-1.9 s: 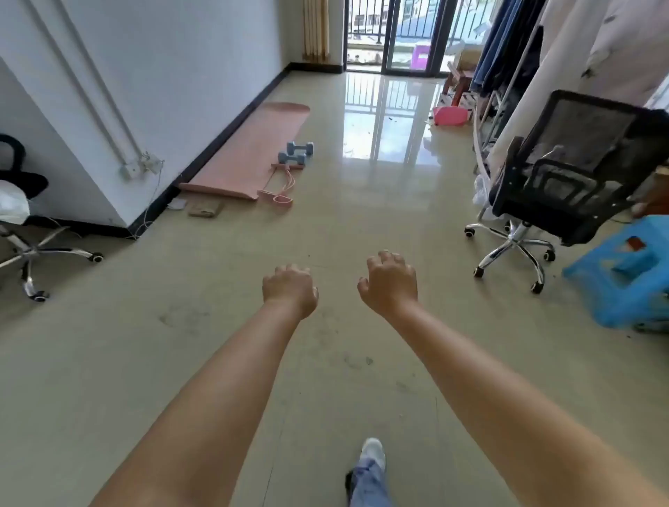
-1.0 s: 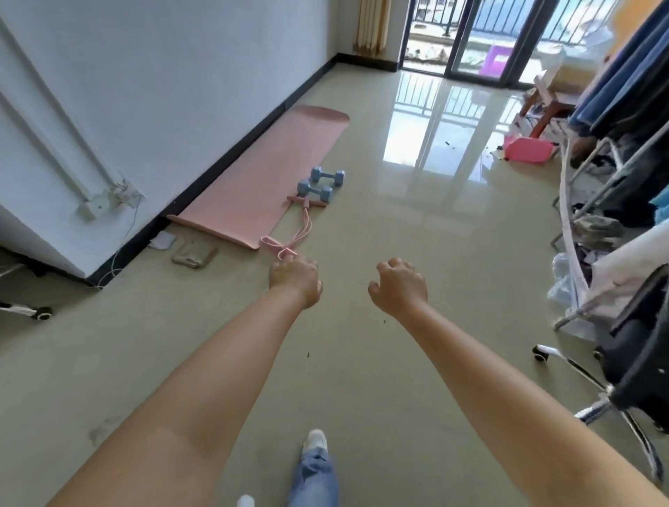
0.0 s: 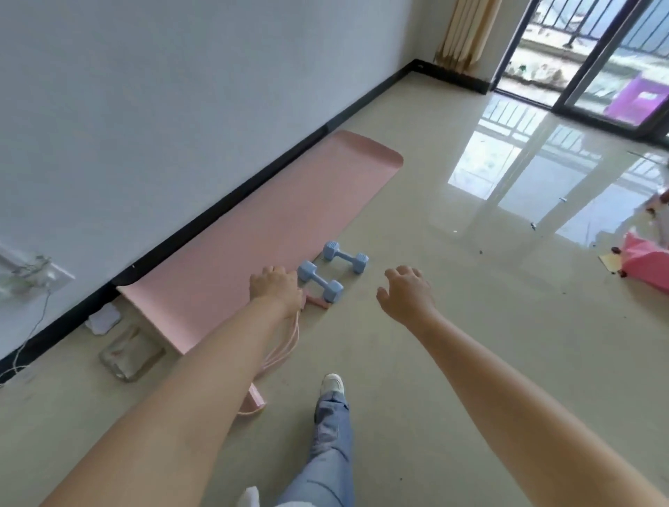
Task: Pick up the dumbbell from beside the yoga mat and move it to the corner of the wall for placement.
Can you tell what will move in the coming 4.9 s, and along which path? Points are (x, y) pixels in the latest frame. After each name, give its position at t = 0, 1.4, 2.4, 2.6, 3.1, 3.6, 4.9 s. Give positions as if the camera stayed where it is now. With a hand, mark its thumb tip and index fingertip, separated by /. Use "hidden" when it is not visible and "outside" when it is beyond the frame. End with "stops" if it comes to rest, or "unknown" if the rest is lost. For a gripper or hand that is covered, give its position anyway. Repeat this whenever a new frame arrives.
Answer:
light blue dumbbell: (320, 281) (317, 282) (339, 265) (359, 239) (419, 157) (468, 112) (476, 32)
light blue dumbbell: (345, 257) (342, 258) (375, 243) (400, 221) (474, 162) (516, 113) (513, 31)
left hand: (301, 284)/(289, 275) (323, 274)/(316, 280) (341, 252)/(334, 255) (362, 224)/(355, 227) (427, 145)/(426, 141) (473, 103)/(476, 96) (484, 22)/(480, 25)
right hand: (382, 286)/(388, 273) (345, 256)/(346, 255) (370, 241)/(371, 237) (394, 220)/(397, 214) (469, 156)/(472, 152) (514, 105)/(514, 105) (511, 27)/(513, 23)

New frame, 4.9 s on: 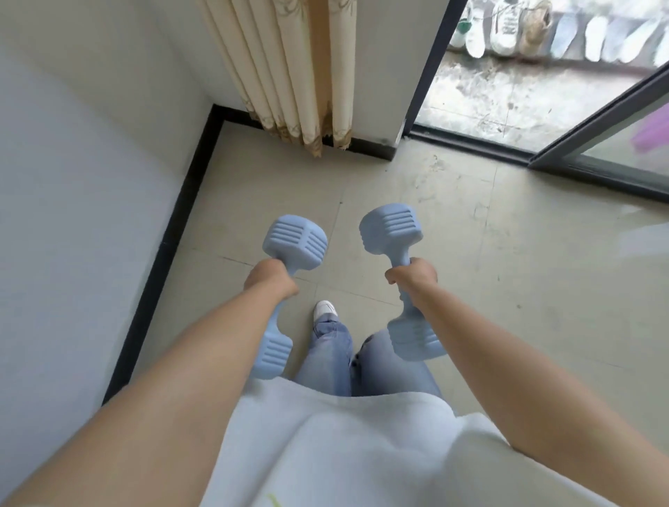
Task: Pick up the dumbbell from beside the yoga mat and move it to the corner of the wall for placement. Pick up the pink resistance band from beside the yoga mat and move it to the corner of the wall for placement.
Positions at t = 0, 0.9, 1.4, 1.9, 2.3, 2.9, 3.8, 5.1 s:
light blue dumbbell: (280, 293) (315, 197) (316, 193) (323, 190) (337, 188) (367, 183) (358, 182) (298, 142)
light blue dumbbell: (405, 280) (382, 205) (369, 174) (368, 164) stops
left hand: (289, 288)/(279, 284) (315, 206)/(317, 204) (315, 199)/(320, 197) (323, 196)/(327, 194) (338, 194)/(341, 191) (366, 187)/(369, 185) (345, 187)/(333, 167) (219, 186)/(200, 173)
right hand: (394, 280)/(398, 279) (374, 204)/(376, 201) (362, 175)/(361, 173) (362, 164)/(358, 155) (385, 165)/(385, 165) (386, 189)/(391, 185) (371, 191)/(382, 180) (233, 152)/(228, 132)

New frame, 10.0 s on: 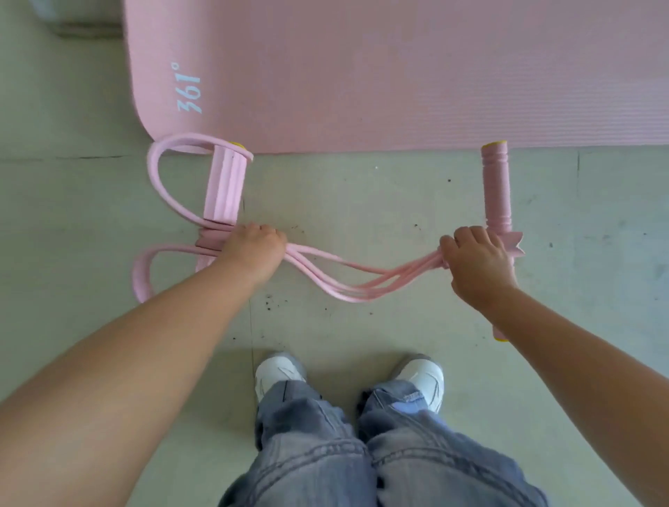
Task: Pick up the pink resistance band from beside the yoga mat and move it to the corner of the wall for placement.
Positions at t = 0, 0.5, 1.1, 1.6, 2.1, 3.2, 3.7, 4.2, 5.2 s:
pink pedal resistance band: (350, 282) hidden hidden hidden hidden hidden hidden outside outside

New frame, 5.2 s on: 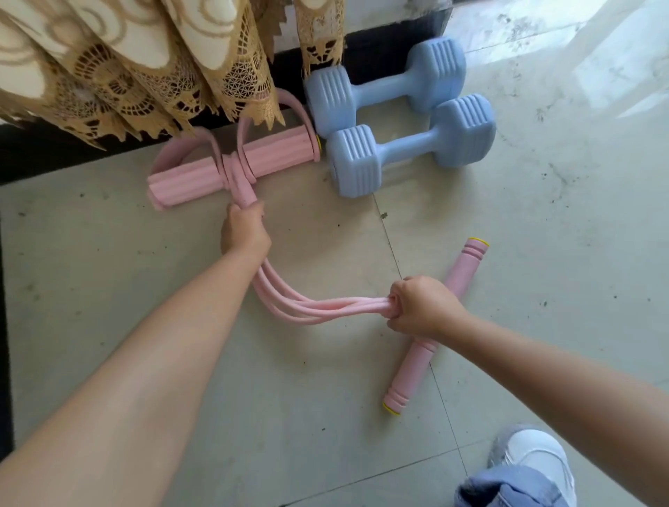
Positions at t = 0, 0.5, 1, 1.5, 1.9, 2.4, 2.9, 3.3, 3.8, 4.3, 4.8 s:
pink pedal resistance band: (303, 308) (298, 310) (329, 335) (281, 310) (280, 260) (294, 264) (298, 263) (299, 261) (297, 187) (273, 168) (264, 175)
left hand: (250, 223)/(253, 204) (248, 222)/(252, 201) (242, 247)/(250, 240) (177, 360)/(178, 356) (213, 345)/(216, 343) (247, 399)/(232, 369) (187, 401)/(204, 365) (195, 413)/(202, 380) (236, 331)/(223, 291) (247, 248)/(228, 239) (249, 261)/(221, 231)
right hand: (390, 308)/(395, 301) (398, 323)/(393, 307) (439, 277)/(421, 276) (275, 213)/(253, 216) (253, 178)/(227, 167) (275, 283)/(278, 271) (261, 436)/(275, 390) (272, 395)/(280, 371) (328, 198)/(328, 203) (361, 225)/(361, 228) (332, 236)/(336, 240)

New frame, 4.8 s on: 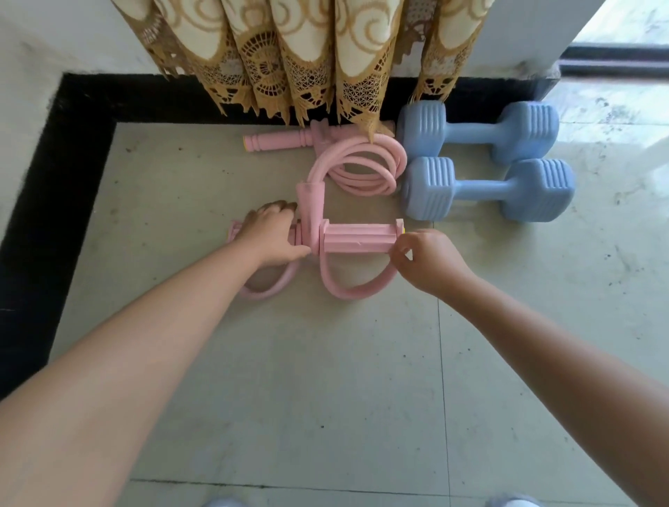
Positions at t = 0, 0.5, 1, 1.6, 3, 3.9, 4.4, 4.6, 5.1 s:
pink pedal resistance band: (350, 176) (371, 192) (350, 171) (358, 165) (359, 157) (357, 166) (357, 170) (357, 168) outside
left hand: (309, 247)/(293, 214) (314, 271)/(301, 241) (297, 226)/(280, 219) (325, 187)/(309, 183) (330, 173)/(311, 174) (316, 203)/(304, 206) (303, 220)/(295, 211) (300, 220)/(292, 209) unknown
right hand: (394, 247)/(394, 252) (372, 280)/(386, 253) (379, 274)/(384, 251) (401, 264)/(395, 247) (382, 218)/(386, 190) (392, 236)/(386, 220) (389, 250)/(386, 242) (387, 241)/(382, 225) unknown

